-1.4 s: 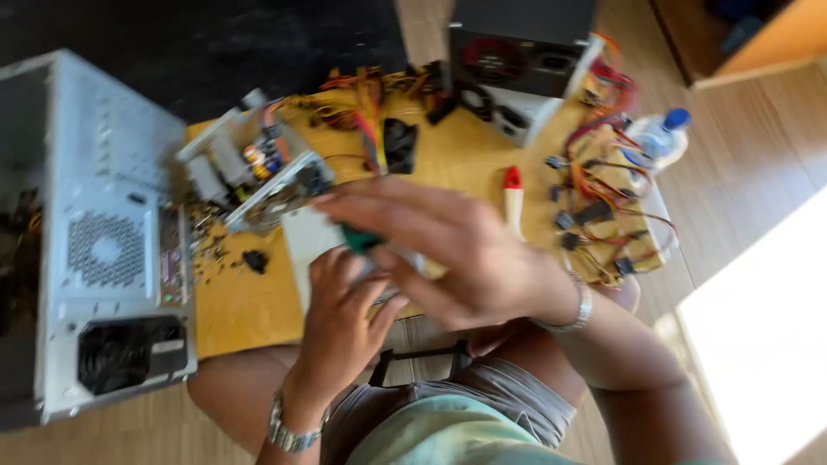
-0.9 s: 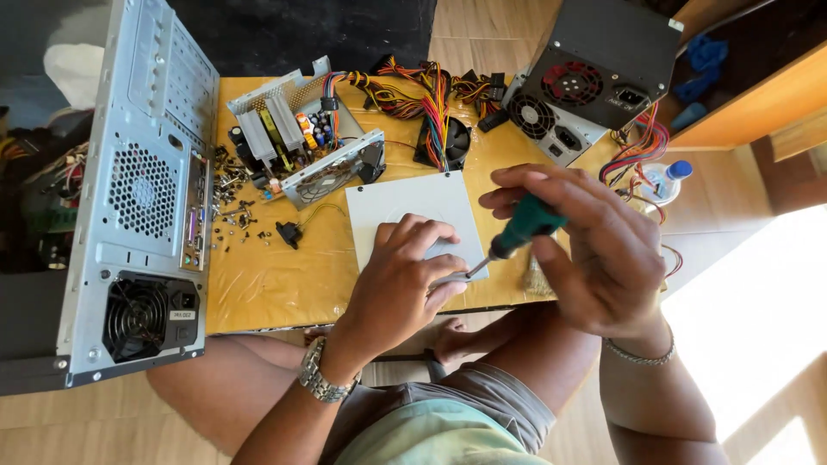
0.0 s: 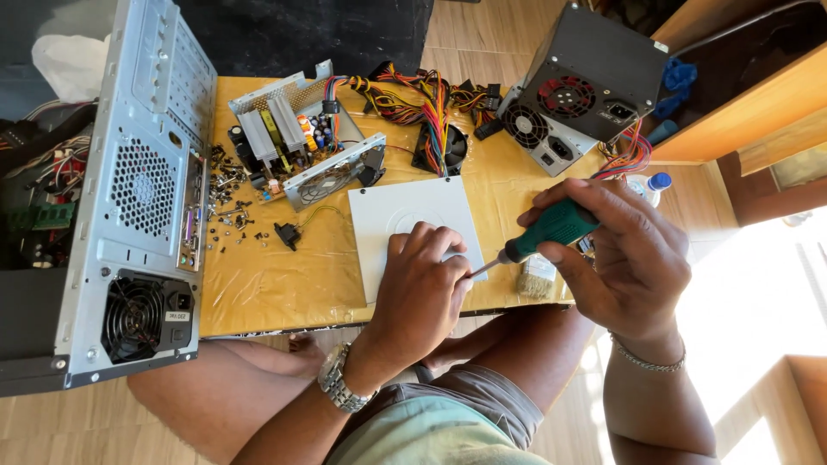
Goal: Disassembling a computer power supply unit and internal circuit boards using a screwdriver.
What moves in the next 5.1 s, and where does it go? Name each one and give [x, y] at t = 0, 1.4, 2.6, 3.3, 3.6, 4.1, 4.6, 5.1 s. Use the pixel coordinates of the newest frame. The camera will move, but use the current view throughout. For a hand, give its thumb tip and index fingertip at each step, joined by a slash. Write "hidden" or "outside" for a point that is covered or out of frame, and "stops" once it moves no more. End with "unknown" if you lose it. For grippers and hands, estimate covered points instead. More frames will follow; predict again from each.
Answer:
green-handled screwdriver: [540, 235] [513, 119] [494, 69] [487, 73] [490, 74] [492, 64] [491, 66] [496, 61]
left hand: [472, 279]/[466, 278] [463, 253]/[436, 201] [492, 122]/[489, 116] [502, 138]/[464, 119] [496, 137]/[475, 116] [501, 143]/[467, 113] [498, 140]/[466, 114] [488, 136]/[466, 114]
right hand: [546, 248]/[575, 184] [532, 106]/[552, 48] [510, 83]/[471, 25] [507, 78]/[501, 34] [519, 75]/[510, 29] [512, 58]/[516, 11] [513, 61]/[500, 25] [523, 47]/[506, 25]

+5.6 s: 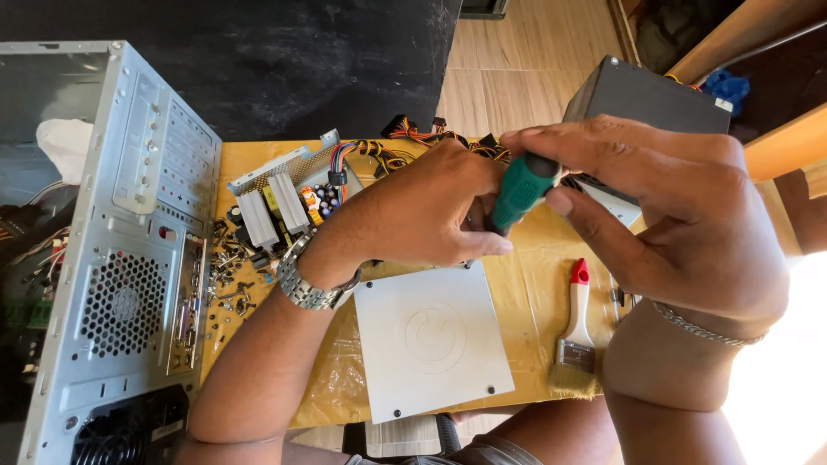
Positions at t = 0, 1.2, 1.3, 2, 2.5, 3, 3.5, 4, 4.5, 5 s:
green-handled screwdriver: [517, 196] [526, 213] [524, 213] [578, 199] [612, 200] [735, 222] outside outside outside [547, 333]
left hand: [511, 248]/[477, 227] [460, 249]/[465, 270] [466, 260]/[464, 268] [446, 248]/[461, 267] [453, 247]/[465, 257] [448, 252]/[461, 259] [446, 255]/[447, 265] [451, 250]/[458, 255] [475, 258]/[458, 266] [353, 367]/[348, 373]
right hand: [556, 190]/[531, 142] [539, 227]/[514, 180] [547, 209]/[504, 172] [607, 202]/[585, 142] [642, 195]/[625, 126] [774, 219]/[757, 136] outside outside outside [581, 327]/[610, 222]

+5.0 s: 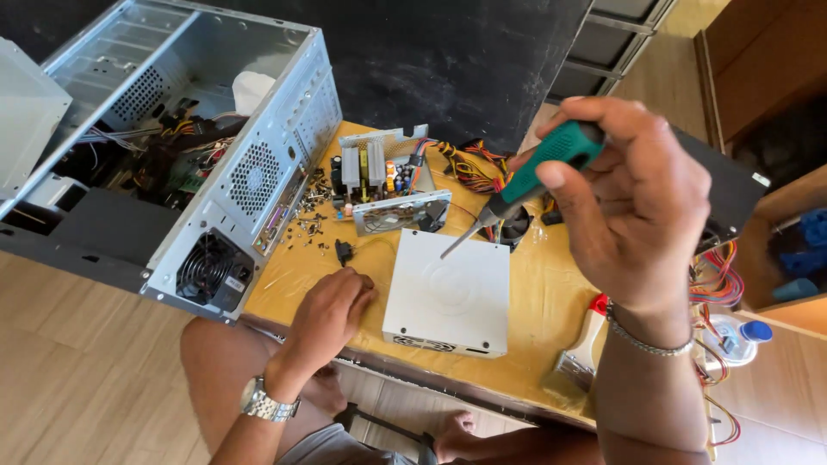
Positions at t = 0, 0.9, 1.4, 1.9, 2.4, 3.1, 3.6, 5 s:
green-handled screwdriver: [523, 183] [433, 158] [426, 176] [425, 163] [439, 163] [433, 165] [433, 164] [456, 159]
left hand: [375, 294]/[369, 297] [396, 247]/[398, 221] [414, 269]/[412, 239] [423, 223]/[431, 174] [444, 215]/[445, 187] [441, 229]/[430, 230] [441, 229]/[426, 234] [422, 247]/[425, 244]
right hand: [544, 174]/[575, 110] [439, 155]/[452, 115] [432, 187]/[431, 133] [434, 162]/[431, 111] [453, 153]/[446, 100] [417, 173]/[437, 122] [432, 167]/[433, 118] [467, 154]/[468, 90]

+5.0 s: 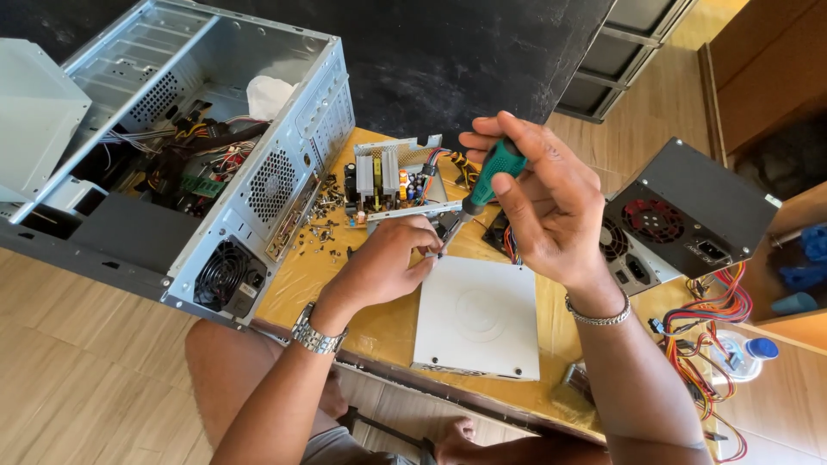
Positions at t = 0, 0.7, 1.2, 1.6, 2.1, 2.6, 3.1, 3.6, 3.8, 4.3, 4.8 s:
green-handled screwdriver: [488, 182] [510, 183] [730, 386] [635, 434] [555, 417] [669, 438] [566, 393] [485, 348] [475, 346] [470, 326] [446, 323]
small black switch with yellow wire: [353, 258] [353, 258] [353, 258] [344, 263] [380, 350] [353, 301] [364, 287] stops
small black screw: [439, 256] [413, 282] [397, 298] stops
left hand: [438, 259]/[441, 256] [394, 295]/[389, 299] [360, 279]/[340, 245] [352, 273]/[338, 250] [368, 336]/[388, 362] [363, 294]/[364, 279] [439, 376]/[434, 343] [423, 365]/[424, 347] [419, 361]/[422, 347] [420, 358]/[420, 345] [426, 366]/[420, 345]
right hand: [499, 178]/[504, 116] [537, 172]/[563, 110] [785, 389]/[772, 342] [691, 410]/[693, 390] [529, 388]/[540, 366] [725, 447]/[765, 429] [609, 419]/[652, 407] [500, 350]/[533, 334] [455, 339]/[516, 311] [478, 356]/[526, 278] [458, 370]/[493, 291]

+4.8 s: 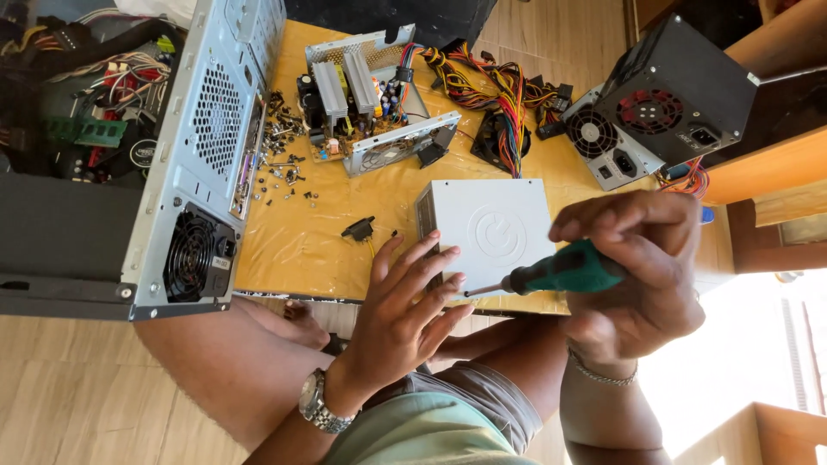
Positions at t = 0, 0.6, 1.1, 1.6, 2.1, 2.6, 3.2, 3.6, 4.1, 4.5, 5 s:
green-handled screwdriver: [549, 274] [577, 256] [571, 262] [571, 269] [591, 283] [580, 286] [610, 285] [588, 303] [713, 260] [587, 255] [559, 252]
left hand: [473, 306]/[463, 287] [482, 300]/[475, 285] [478, 297]/[470, 292] [473, 300]/[467, 292] [484, 298]/[475, 291] [475, 300]/[467, 297] [486, 299]/[477, 293] [483, 300]/[471, 294] [475, 297]/[471, 297] [473, 290]/[468, 287] [479, 285]/[471, 287]
right hand: [586, 326]/[604, 229] [626, 270]/[640, 219] [644, 273]/[648, 219] [642, 291]/[646, 223] [651, 315]/[646, 245] [637, 318]/[675, 236] [646, 308]/[696, 251] [647, 344]/[643, 269] [766, 289]/outside [579, 265]/[618, 284] [566, 290]/[572, 272]

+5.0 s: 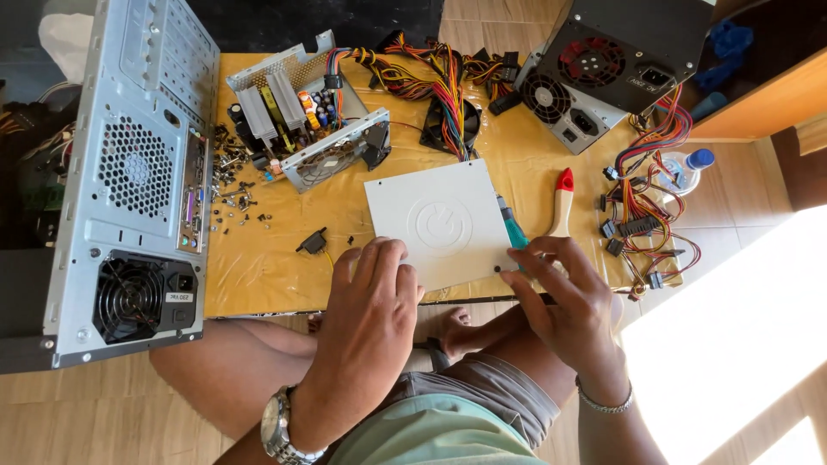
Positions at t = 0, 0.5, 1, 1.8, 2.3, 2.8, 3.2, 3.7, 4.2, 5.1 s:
green-handled screwdriver: [513, 230] [513, 230] [513, 230] [513, 230] [513, 230] [513, 230] [513, 230] [513, 230] [509, 226] [597, 265]
left hand: [417, 283]/[407, 286] [401, 281]/[407, 288] [433, 274]/[407, 283] [401, 284]/[399, 276] [275, 227]/[266, 239] [338, 272]/[317, 240] [427, 302]/[356, 185] [439, 297]/[374, 181] [442, 302]/[393, 187] [440, 300]/[391, 194]
right hand: [508, 274]/[512, 254] [498, 272]/[498, 264] [500, 273]/[498, 265] [500, 276]/[498, 270] [493, 274]/[495, 266] [491, 273]/[492, 267] [483, 300]/[514, 226] [484, 289]/[509, 239] [509, 250]/[515, 227] [640, 278]/[725, 245]

